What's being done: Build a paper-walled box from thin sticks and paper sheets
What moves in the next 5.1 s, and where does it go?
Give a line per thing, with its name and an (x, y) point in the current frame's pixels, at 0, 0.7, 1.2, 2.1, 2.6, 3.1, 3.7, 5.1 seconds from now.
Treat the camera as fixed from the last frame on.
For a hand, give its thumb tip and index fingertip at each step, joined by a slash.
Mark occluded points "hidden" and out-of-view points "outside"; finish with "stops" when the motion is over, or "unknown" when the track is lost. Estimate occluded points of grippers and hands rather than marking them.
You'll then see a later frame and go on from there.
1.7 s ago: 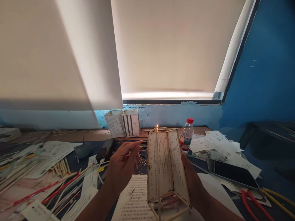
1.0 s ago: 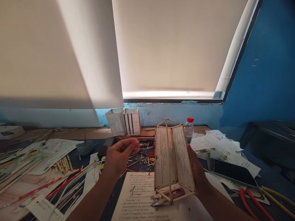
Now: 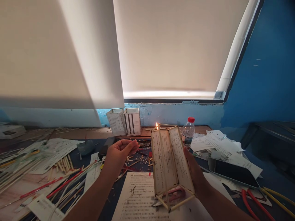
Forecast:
left hand: (137, 141)/(134, 142) (138, 142)/(137, 143) (141, 143)/(138, 145) (145, 146)/(145, 145) (144, 147)/(144, 146) (147, 149)/(146, 148) (144, 144)/(143, 147) (152, 158)/(151, 138)

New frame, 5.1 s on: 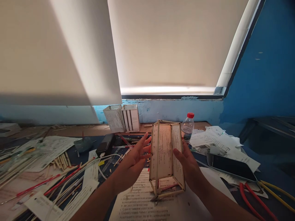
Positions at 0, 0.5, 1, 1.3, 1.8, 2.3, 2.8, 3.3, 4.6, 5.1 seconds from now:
stick-frame box with paper walls: (167, 157) (165, 160) (164, 161) (164, 161) (164, 161) (151, 151) (142, 140) (139, 139) (145, 143) (146, 142)
red utility knife: (157, 184) (157, 184) (157, 184) (157, 184) (157, 184) (157, 184) (157, 184) (157, 184) (157, 184) (152, 194)
left hand: (150, 154)/(149, 134) (158, 155)/(156, 145) (156, 158)/(155, 144) (155, 155)/(155, 144) (157, 155)/(155, 146) (148, 147)/(146, 144) (137, 142)/(136, 137) (135, 142)/(134, 138) (140, 143)/(138, 140) (137, 142)/(138, 140)
right hand: (175, 147)/(173, 137) (171, 154)/(171, 140) (170, 159)/(171, 141) (169, 160)/(172, 141) (169, 159)/(172, 140) (178, 153)/(173, 137) (167, 175)/(154, 174) (165, 171)/(161, 173) (166, 172)/(157, 162) (156, 186)/(156, 187)

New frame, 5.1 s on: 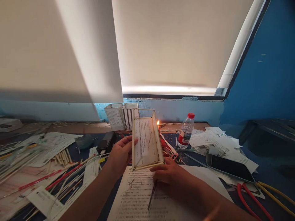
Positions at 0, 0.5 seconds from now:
stick-frame box with paper walls: (147, 141) (141, 137)
red utility knife: (153, 190) (167, 157)
right hand: (156, 184)/(155, 185) (170, 158)/(166, 158)

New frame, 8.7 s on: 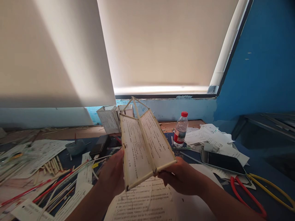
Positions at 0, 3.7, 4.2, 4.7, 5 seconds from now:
stick-frame box with paper walls: (144, 146) (140, 147) (141, 148) (156, 154) (157, 151)
right hand: (159, 176)/(157, 181) (177, 154)/(171, 152) (174, 149)/(171, 153) (171, 147)/(171, 151) (173, 146)/(172, 149)

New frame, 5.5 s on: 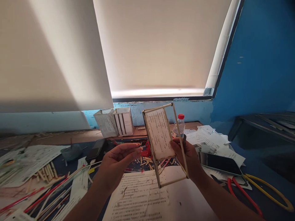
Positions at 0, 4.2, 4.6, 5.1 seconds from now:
stick-frame box with paper walls: (164, 142) (135, 152) (135, 153) (139, 157)
red utility knife: (184, 141) (162, 187) stops
left hand: (140, 151)/(137, 146) (128, 170)/(134, 154) (129, 172)/(134, 155) (134, 178)/(140, 157)
right hand: (172, 142)/(170, 145) (165, 150)/(157, 149) (166, 149)/(158, 147) (167, 149)/(162, 155)

